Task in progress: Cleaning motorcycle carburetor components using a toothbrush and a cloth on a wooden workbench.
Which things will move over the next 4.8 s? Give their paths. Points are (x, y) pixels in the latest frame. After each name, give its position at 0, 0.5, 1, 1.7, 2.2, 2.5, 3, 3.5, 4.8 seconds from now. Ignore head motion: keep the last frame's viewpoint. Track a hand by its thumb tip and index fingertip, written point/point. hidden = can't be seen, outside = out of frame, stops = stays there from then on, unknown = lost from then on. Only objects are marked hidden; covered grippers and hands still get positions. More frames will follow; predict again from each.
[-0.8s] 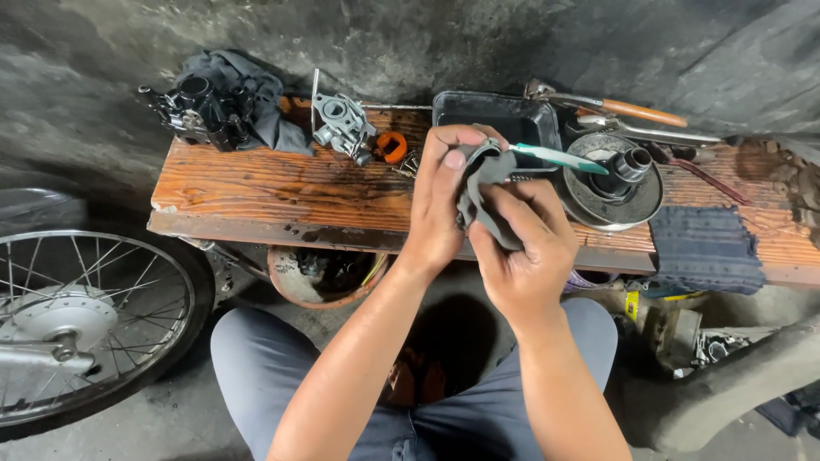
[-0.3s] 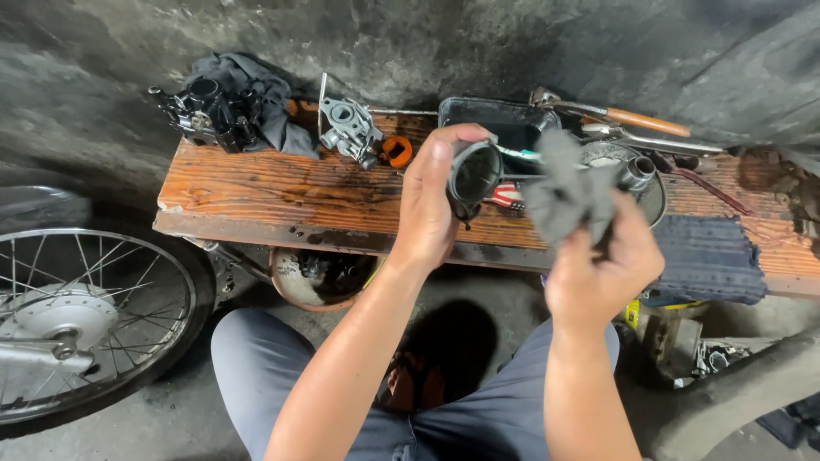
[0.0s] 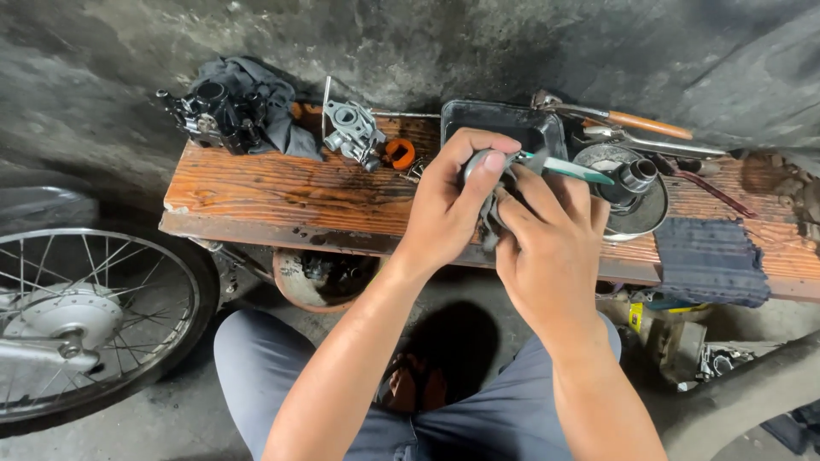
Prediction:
gray metal carburetor float bowl: (484, 169) (487, 176) (497, 155) (501, 175) (484, 162) (489, 157) (516, 151) (511, 159) (521, 132)
small gray wiping cloth: (495, 215) (556, 194) (514, 218) (513, 212) (552, 213) (575, 209) (518, 197) (568, 183) (557, 166)
left hand: (492, 155)/(517, 143) (463, 144)/(500, 135) (480, 146)/(501, 116) (508, 167)/(521, 144) (454, 136)/(482, 115) (458, 133)/(487, 108) (496, 144)/(524, 118) (479, 133)/(511, 112) (489, 114)/(515, 84)
right hand: (519, 221)/(500, 203) (549, 189)/(538, 187) (513, 234)/(497, 216) (493, 224)/(499, 245) (565, 208)/(542, 210) (554, 235)/(555, 213) (509, 202)/(511, 214) (547, 196)/(551, 193) (525, 184)/(528, 183)

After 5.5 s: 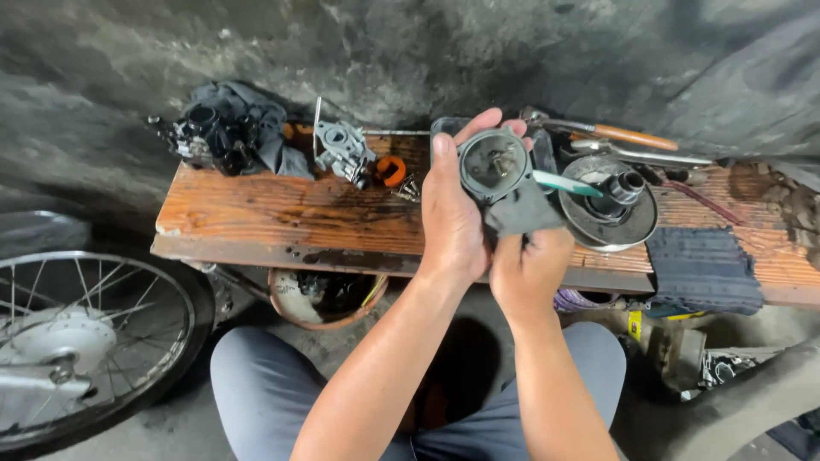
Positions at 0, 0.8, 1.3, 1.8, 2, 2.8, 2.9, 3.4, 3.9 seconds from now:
gray metal carburetor float bowl: (493, 163) (472, 153) (460, 154) (469, 158) (465, 159) (487, 166) (490, 164) (453, 167) (446, 169)
small gray wiping cloth: (523, 210) (517, 209) (513, 219) (507, 221) (526, 226) (522, 226) (537, 220) (524, 238) (494, 239)
left hand: (442, 140)/(499, 116) (417, 144)/(476, 114) (411, 148)/(455, 117) (418, 151)/(458, 121) (422, 146)/(465, 116) (444, 141)/(492, 124) (455, 150)/(479, 125) (447, 143)/(433, 137) (466, 165)/(427, 148)
right hand: (518, 208)/(504, 230) (497, 207)/(508, 183) (499, 222)/(504, 222) (498, 237)/(496, 203) (510, 230)/(517, 204) (506, 227)/(514, 232) (517, 218)/(530, 227) (522, 247)/(520, 221) (502, 237)/(490, 223)

